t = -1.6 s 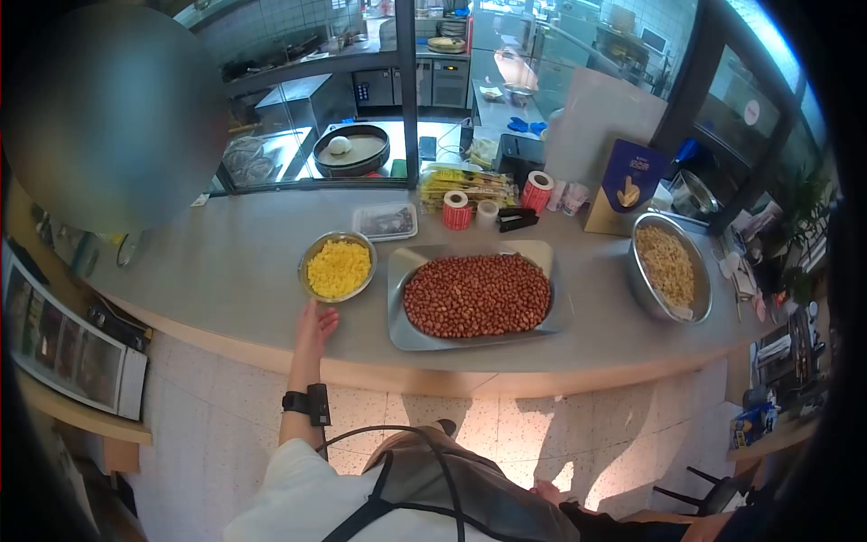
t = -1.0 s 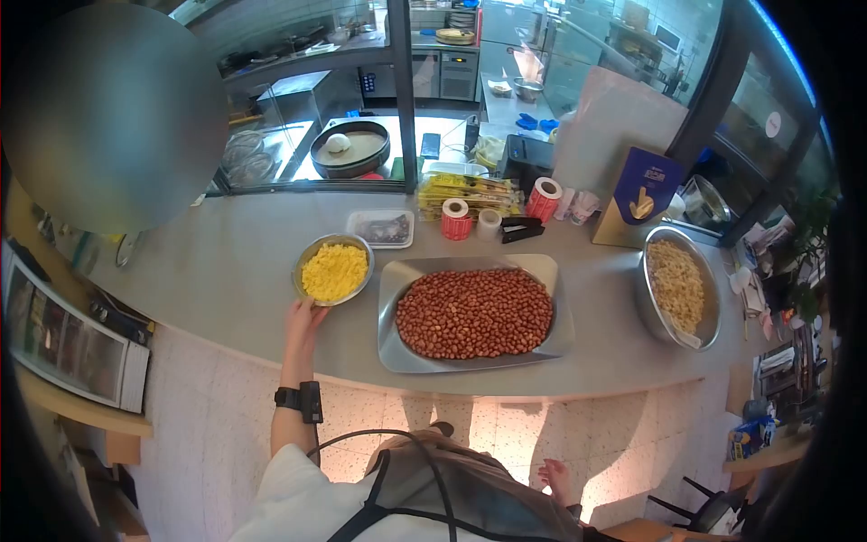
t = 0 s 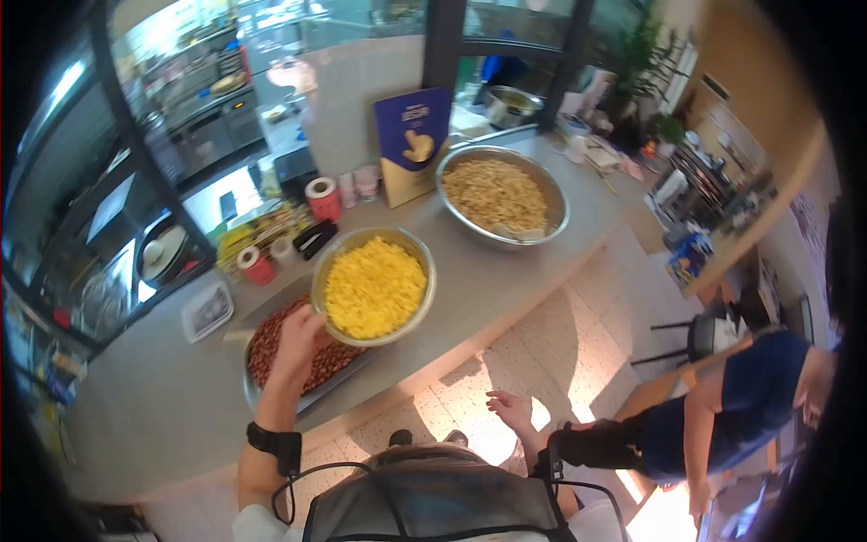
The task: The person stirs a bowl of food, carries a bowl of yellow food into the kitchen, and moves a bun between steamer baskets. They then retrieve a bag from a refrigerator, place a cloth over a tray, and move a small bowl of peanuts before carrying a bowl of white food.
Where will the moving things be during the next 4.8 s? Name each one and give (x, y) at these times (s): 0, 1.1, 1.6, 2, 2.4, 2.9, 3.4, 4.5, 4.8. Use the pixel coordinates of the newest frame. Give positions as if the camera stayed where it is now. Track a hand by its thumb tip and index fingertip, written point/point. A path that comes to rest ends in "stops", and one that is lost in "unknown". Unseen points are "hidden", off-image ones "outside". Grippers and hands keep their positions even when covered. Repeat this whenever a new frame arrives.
small steel bowl of yellow food: (374, 286) (501, 305) (462, 273) (462, 268) (458, 264) (449, 251) stops
large steel bowl of chopped filling: (500, 195) (500, 195) (500, 201) (488, 210) (494, 205) (513, 191) stops
white plastic rice paddle: (519, 233) (519, 233) (519, 233) (519, 233) (519, 233) (519, 233) (520, 216) (501, 176) (514, 183)
left hand: (323, 314)/(332, 312) (472, 327)/(475, 328) (439, 301)/(442, 299) (450, 299)/(449, 296) (460, 300)/(456, 299) (454, 283)/(452, 283) (505, 252)/(512, 266) (513, 233)/(515, 234) (511, 232)/(513, 230)
right hand: (493, 403)/(489, 397) (578, 269)/(573, 264) (559, 211)/(545, 203) (548, 216)/(536, 209) (576, 214)/(569, 211) (576, 221)/(567, 209) (541, 196)/(539, 191) (518, 166)/(516, 165) (534, 174)/(529, 173)

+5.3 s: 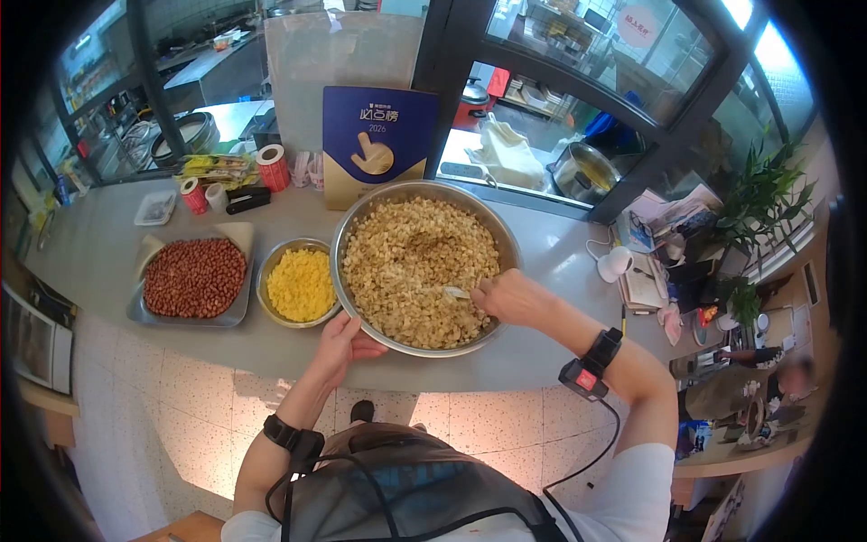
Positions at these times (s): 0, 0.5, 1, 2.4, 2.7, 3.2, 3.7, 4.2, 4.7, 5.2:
small steel bowl of yellow food: (299, 283) (299, 283) (299, 283) (299, 283) (299, 283) (297, 276) (281, 254) (320, 174) (640, 328) (658, 434)
white plastic rice paddle: (450, 291) (433, 237) (426, 256) (480, 260) (492, 267) (490, 267) (490, 267) (490, 267) (490, 267) hidden
left hand: (358, 313)/(373, 317) (357, 314)/(372, 314) (359, 315)/(374, 315) (344, 324)/(356, 333) (294, 326)/(306, 335) (274, 306)/(282, 304) (262, 289)/(270, 283) (275, 208)/(289, 205) (607, 332)/(609, 332) (646, 424)/(644, 427)
right hand: (490, 300)/(490, 294) (459, 245)/(460, 243) (448, 264)/(450, 259) (503, 269)/(509, 268) (533, 289)/(539, 286) (475, 356)/(474, 345) (449, 354)/(445, 329) (476, 378)/(475, 364) (572, 463)/(576, 457) (612, 506)/(611, 502)

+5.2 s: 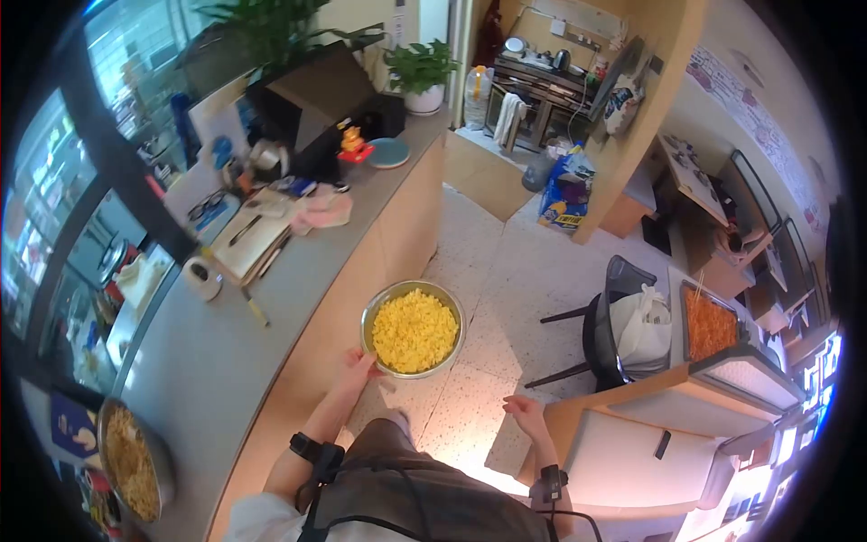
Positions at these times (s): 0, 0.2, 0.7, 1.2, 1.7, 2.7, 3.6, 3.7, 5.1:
small steel bowl of yellow food: (412, 329) (467, 278) (534, 162) (508, 109) (476, 80) (371, 54) (291, 53) (287, 54) (164, 138)
left hand: (372, 350)/(381, 348) (430, 297)/(435, 297) (507, 178)/(509, 179) (492, 129)/(492, 130) (461, 95)/(460, 97) (372, 75)/(371, 76) (294, 71)/(294, 72) (291, 72)/(291, 73) (178, 150)/(177, 152)
right hand: (509, 404)/(506, 399) (534, 362)/(531, 358) (571, 284)/(568, 284) (556, 161)/(555, 164) (505, 105)/(504, 107) (395, 69)/(394, 71) (318, 69)/(318, 70) (310, 70)/(310, 72) (175, 154)/(176, 155)

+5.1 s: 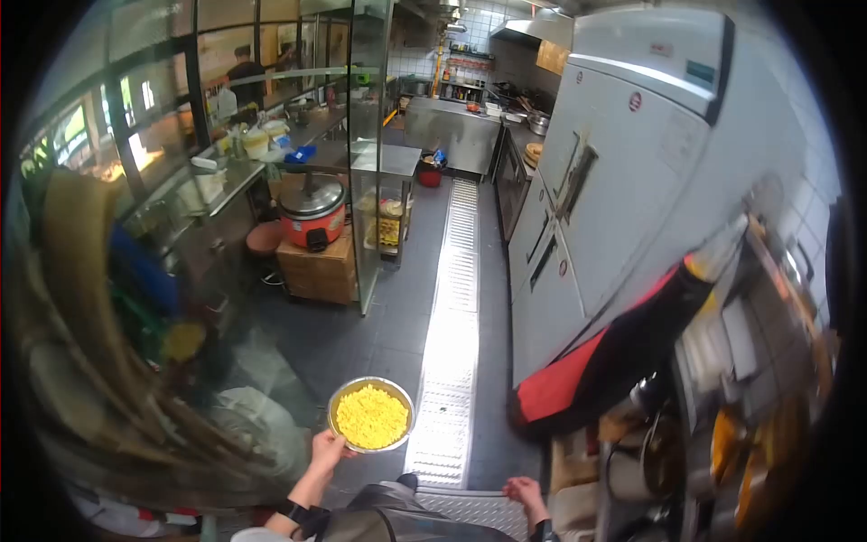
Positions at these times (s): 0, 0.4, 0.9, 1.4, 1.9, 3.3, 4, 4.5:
small steel bowl of yellow food: (371, 415) (438, 255) (422, 171) (399, 162) (396, 159) (381, 134) stops
kitchen knife with white handle: hidden hidden hidden hidden hidden (319, 103) (315, 100) (274, 110)
left hand: (344, 437)/(351, 436) (419, 270)/(423, 272) (414, 177)/(416, 179) (398, 167)/(399, 169) (397, 161)/(402, 164) (313, 109)/(312, 113) (307, 108)/(303, 114) (330, 105)/(328, 109)
right hand: (512, 479)/(508, 480) (534, 392)/(533, 395) (505, 206)/(503, 208) (498, 172)/(496, 175) (451, 127)/(450, 129) (324, 101)/(322, 100) (325, 96)/(321, 95) (282, 107)/(278, 107)

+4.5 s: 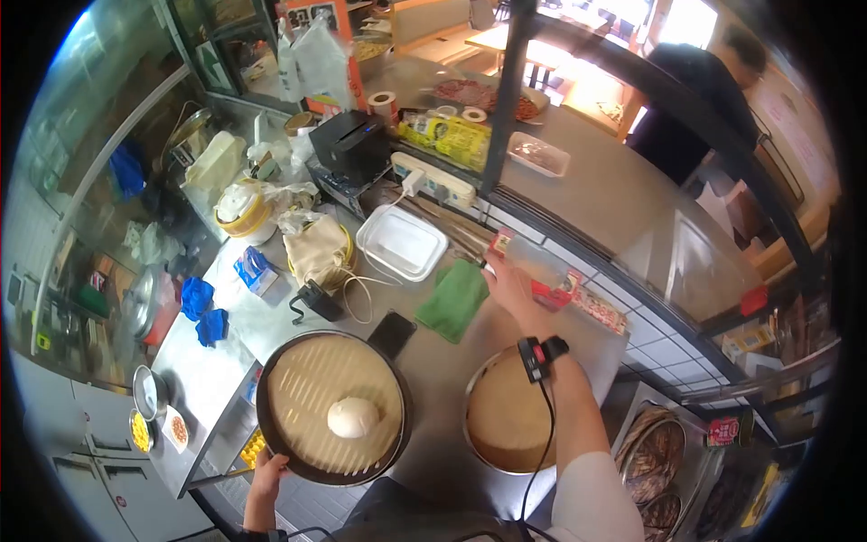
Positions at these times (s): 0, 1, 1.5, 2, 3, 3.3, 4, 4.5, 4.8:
dark-rimmed steamer basket: (332, 408) (309, 417) (357, 417) (391, 407) (538, 406) (541, 403) (494, 412) (380, 440) (373, 445)
white steamed bun: (354, 417) (322, 422) (379, 430) (417, 419) (609, 426) (615, 422) (562, 450) (401, 477) (397, 479)
kitchen knife with white handle: (461, 244) (453, 234) stops
white rectangular plastic tray: (401, 243) (421, 244) (639, 311) (593, 221) (592, 206) stops
tan round steamer liner: (512, 413) (512, 413) (512, 413) (512, 413) (512, 413) (512, 413) (512, 413) (537, 406) (512, 409)
pale round steamer liner: (327, 402) (302, 408) (358, 413) (393, 406) (546, 414) (551, 411) (508, 418) (393, 443) (386, 443)
left hand: (285, 458)/(285, 444) (270, 468)/(271, 459) (305, 468)/(303, 451) (337, 464)/(334, 446) (470, 439)/(461, 416) (479, 428)/(470, 411) (429, 432)/(431, 415) (324, 474)/(325, 460) (323, 479)/(321, 466)
right hand: (489, 274)/(490, 258) (455, 274)/(454, 276) (650, 359)/(643, 356) (596, 251)/(590, 253) (606, 444)/(627, 425) (624, 431)/(622, 418) (571, 472)/(593, 443) (587, 401)/(595, 391) (538, 436)/(542, 427)

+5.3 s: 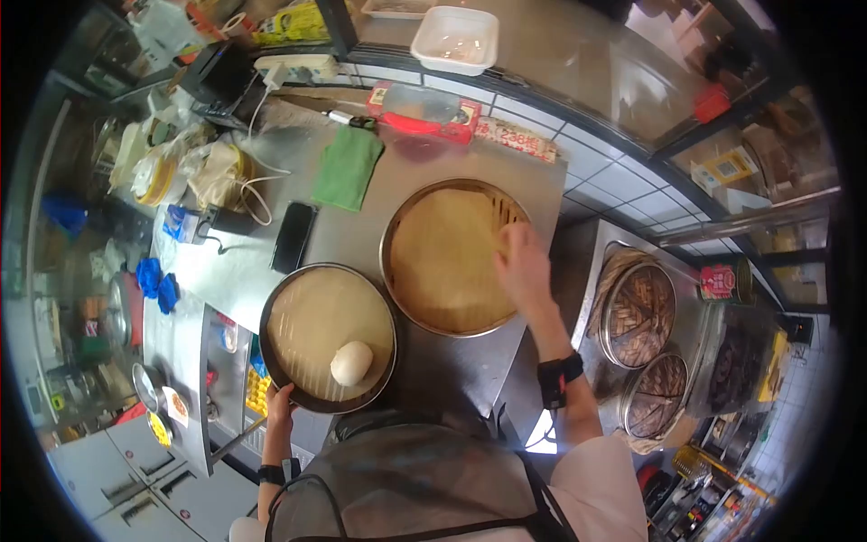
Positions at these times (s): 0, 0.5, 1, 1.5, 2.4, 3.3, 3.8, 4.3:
white steamed bun: (351, 363) (358, 351) (355, 354) (355, 354) (341, 348) (343, 340) (356, 433) (324, 368)
steel refrigerator door: hidden hidden hidden hidden hidden hidden (265, 335) (237, 350)
left hand: (291, 387)/(288, 375) (288, 370)/(273, 357) (291, 344)/(288, 331) (291, 326)/(277, 311) (285, 333)/(283, 329) (232, 375)/(228, 371) (294, 360)/(291, 346) (237, 390)/(247, 392)
right hand: (496, 255)/(504, 238) (386, 341)/(380, 321) (419, 247)/(414, 232) (446, 265)/(447, 251) (352, 367)/(325, 343) (340, 364)/(326, 333) (341, 440)/(347, 426) (309, 371)/(319, 366)

